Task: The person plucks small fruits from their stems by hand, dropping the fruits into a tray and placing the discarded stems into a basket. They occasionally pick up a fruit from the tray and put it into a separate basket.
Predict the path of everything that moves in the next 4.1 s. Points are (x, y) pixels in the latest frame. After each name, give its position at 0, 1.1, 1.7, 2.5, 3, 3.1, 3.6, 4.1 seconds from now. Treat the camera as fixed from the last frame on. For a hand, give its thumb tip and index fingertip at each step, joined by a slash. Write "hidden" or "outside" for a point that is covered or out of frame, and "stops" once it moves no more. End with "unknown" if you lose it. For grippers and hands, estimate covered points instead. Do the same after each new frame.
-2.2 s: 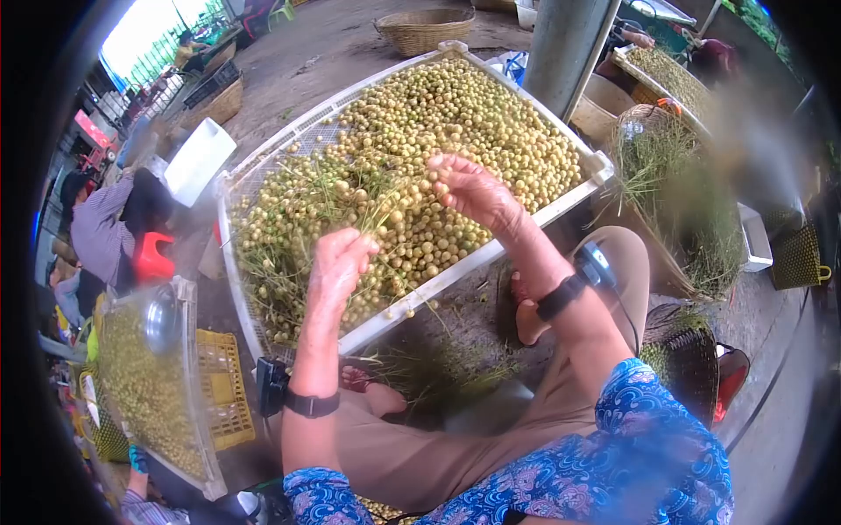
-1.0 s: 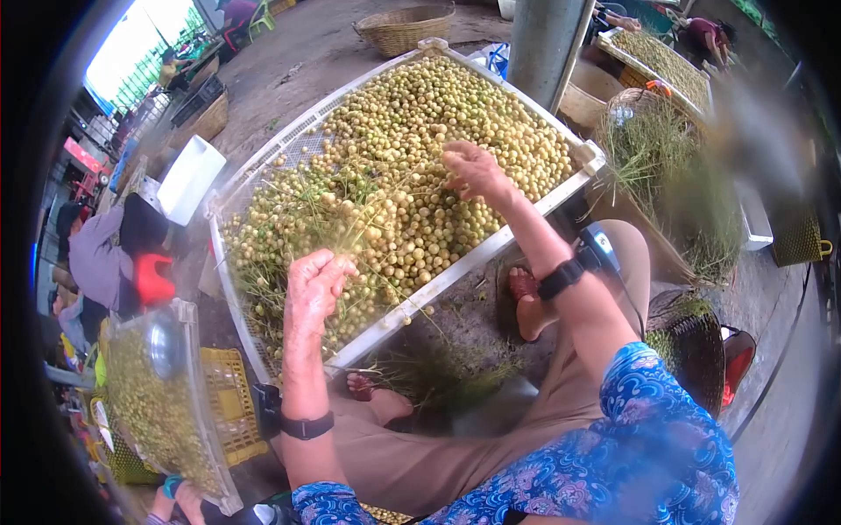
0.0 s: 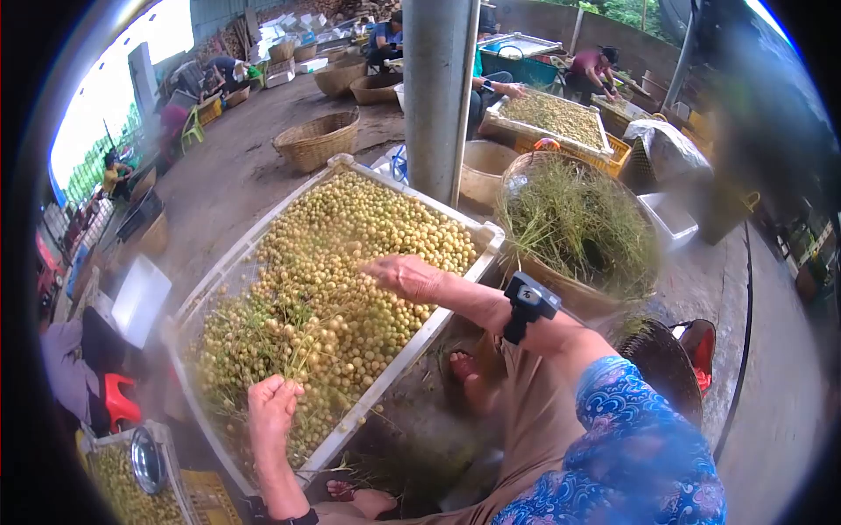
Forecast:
bunch of stems with yellow fruits: (305, 352) (277, 379) (288, 360) (313, 359) (314, 341) (314, 339) (315, 335) (292, 343)
left hand: (291, 383)/(300, 395) (289, 392)/(293, 408) (281, 386)/(295, 399) (305, 374)/(318, 390) (307, 364)/(319, 378) (307, 363)/(320, 376) (303, 365)/(314, 380) (288, 368)/(300, 383)
right hand: (378, 282)/(359, 264) (330, 257)/(310, 241) (269, 275)/(272, 271) (332, 326)/(309, 323) (327, 320)/(327, 320) (326, 320)/(332, 323) (334, 305)/(330, 297) (344, 290)/(346, 283)

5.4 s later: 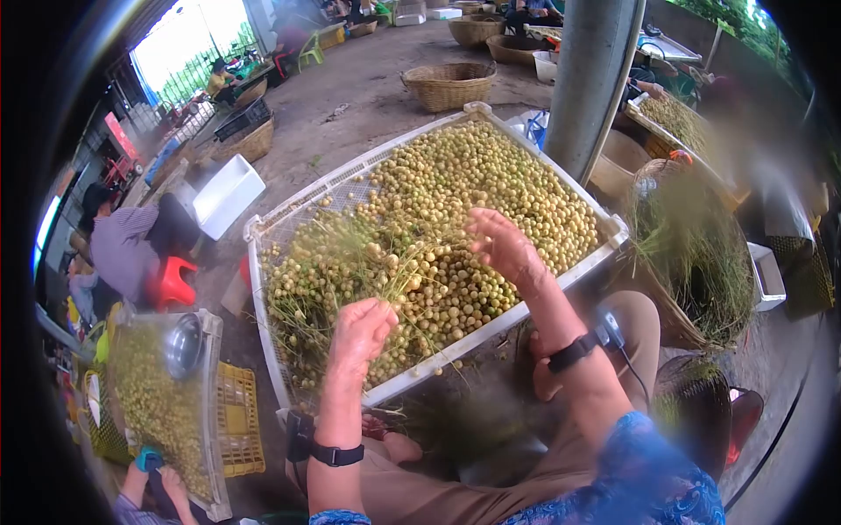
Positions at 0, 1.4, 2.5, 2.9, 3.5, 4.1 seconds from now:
bunch of stems with yellow fruits: (398, 280) (412, 290) (431, 282) (419, 286) stops
left hand: (386, 303)/(393, 322) (395, 304)/(403, 325) (417, 301)/(424, 321) (403, 302)/(410, 320) (404, 306)/(409, 325) (403, 310)/(408, 330)
right hand: (480, 219)/(472, 214) (431, 263)/(412, 251) (447, 236)/(448, 250) (435, 251)/(428, 244) (461, 229)/(454, 231) (439, 248)/(432, 249)

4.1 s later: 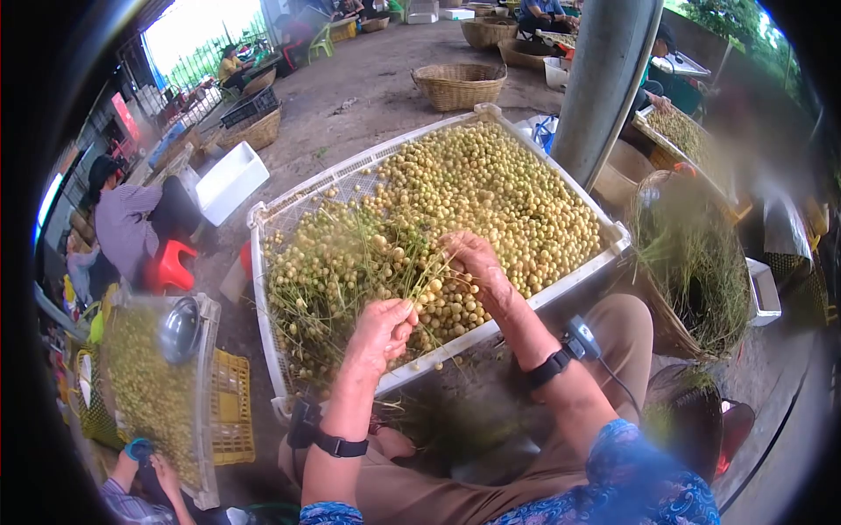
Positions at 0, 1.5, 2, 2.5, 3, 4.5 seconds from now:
bunch of stems with yellow fruits: (427, 280) (430, 286) (418, 284) (413, 283) (401, 283) (417, 298)
left hand: (409, 301)/(414, 322) (413, 305)/(418, 326) (404, 302)/(408, 322) (399, 302)/(404, 322) stops
right hand: (447, 243)/(440, 243) (451, 258)/(436, 254) (468, 259)/(455, 264) (482, 251)/(464, 263) (459, 278)/(447, 281) (439, 287)/(420, 295)

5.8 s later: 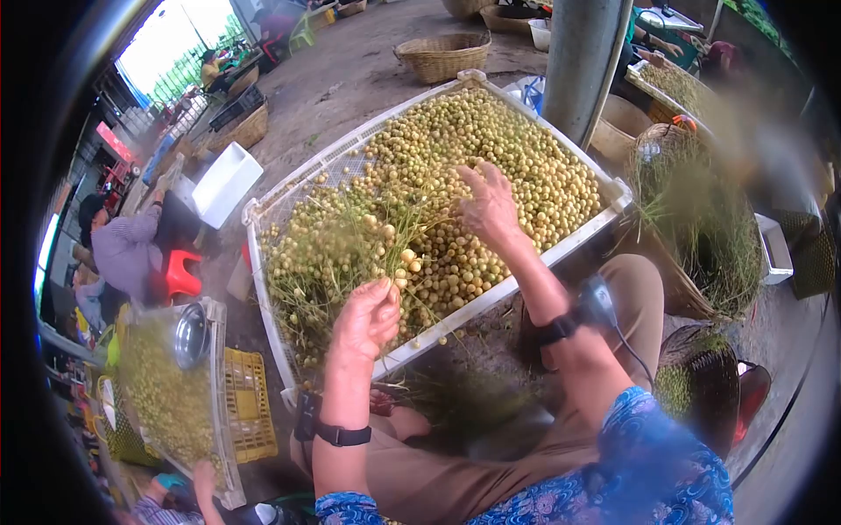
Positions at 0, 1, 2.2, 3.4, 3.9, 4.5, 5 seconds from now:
bunch of stems with yellow fruits: (399, 259) (419, 281) (424, 288) (405, 276) (409, 281) (416, 279) (415, 286)
small tuft of bare green stems: (704, 343) (704, 343) (717, 328) hidden hidden hidden hidden
left hand: (384, 278)/(392, 298) (398, 285)/(392, 302) (400, 292)/(398, 310) (384, 292)/(394, 321) (392, 292)/(400, 316) (408, 294)/(415, 319) (406, 295)/(411, 320)
right hand: (457, 197)/(462, 186) (657, 255)/(648, 255) (702, 334)/(711, 333) (450, 283)/(434, 282) (426, 272)/(423, 262) (429, 274)/(438, 286) (430, 287)/(430, 295)

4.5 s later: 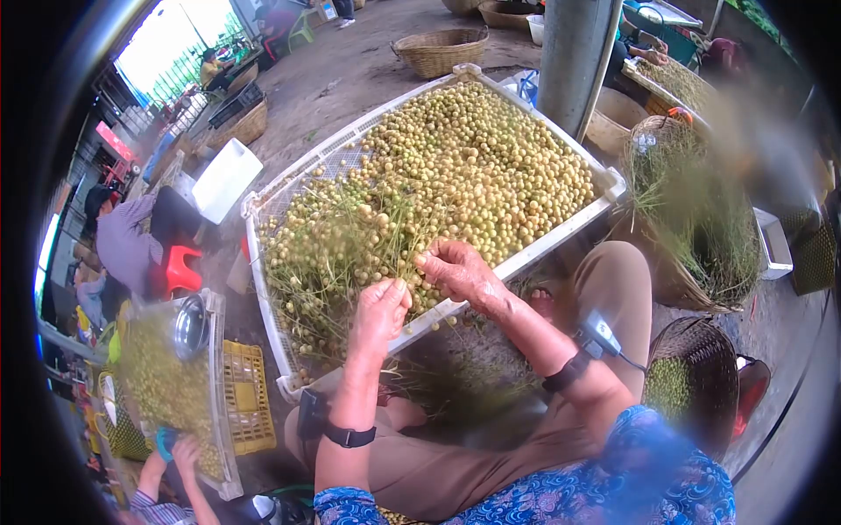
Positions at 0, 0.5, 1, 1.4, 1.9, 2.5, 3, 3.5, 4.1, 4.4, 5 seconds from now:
bunch of stems with yellow fruits: (406, 262) (404, 270) (393, 266) (378, 256) (394, 267) (358, 255) (295, 276) (292, 263) (283, 275) (285, 260) (335, 257)
single fruit sprig: hidden hidden hidden hidden hidden hidden hidden hidden (394, 252) (412, 212) (339, 235)
left hand: (398, 278)/(404, 302) (395, 278)/(401, 303) (385, 276)/(390, 302) (367, 273)/(374, 300) (383, 282)/(389, 310) (355, 277)/(372, 294) (303, 290)/(314, 292) (298, 293)/(309, 312) (290, 294)/(301, 316) (296, 279)/(312, 282) (360, 259)/(374, 264)
right hand: (418, 258)/(427, 270) (419, 271)/(419, 278) (425, 270)/(420, 278) (437, 239)/(432, 240) (416, 253)/(410, 260) (483, 209)/(480, 216) (650, 137)/(644, 138) (490, 175)/(488, 160) (409, 271)/(416, 267) (453, 202)/(447, 207) (370, 233)/(364, 231)

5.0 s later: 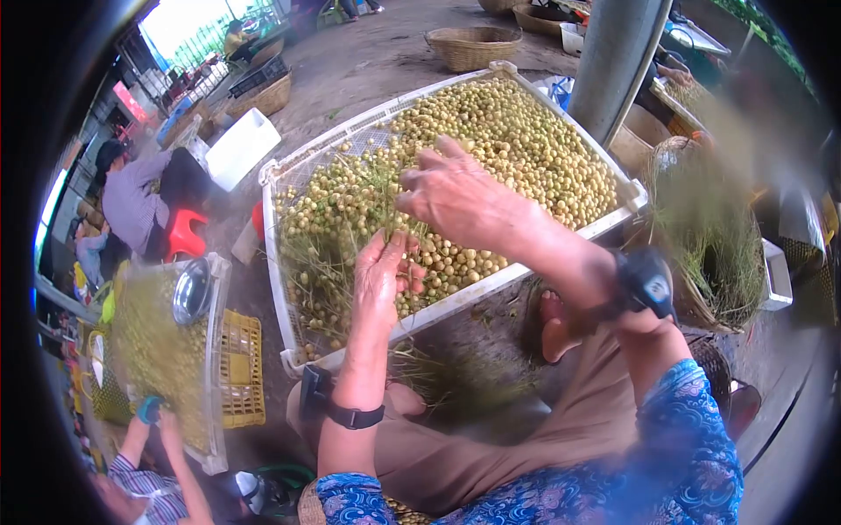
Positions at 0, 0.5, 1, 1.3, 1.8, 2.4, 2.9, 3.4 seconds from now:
bunch of stems with yellow fruits: (374, 226) (340, 224) (372, 223) (379, 233) (376, 260) (361, 231) (291, 259) (272, 347)
left hand: (399, 231)/(411, 239) (333, 259)/(341, 279) (366, 266)/(370, 285) (372, 265)/(376, 283) (390, 268)/(399, 273) (343, 287)/(359, 320) (273, 337)/(309, 364) (284, 357)/(312, 386)
right hand: (417, 205)/(408, 203) (425, 248)/(417, 244) (405, 277)/(399, 275) (404, 267)/(405, 277) (430, 266)/(415, 261) (419, 264)/(403, 271) (388, 293)/(365, 323) (372, 328)/(363, 337)

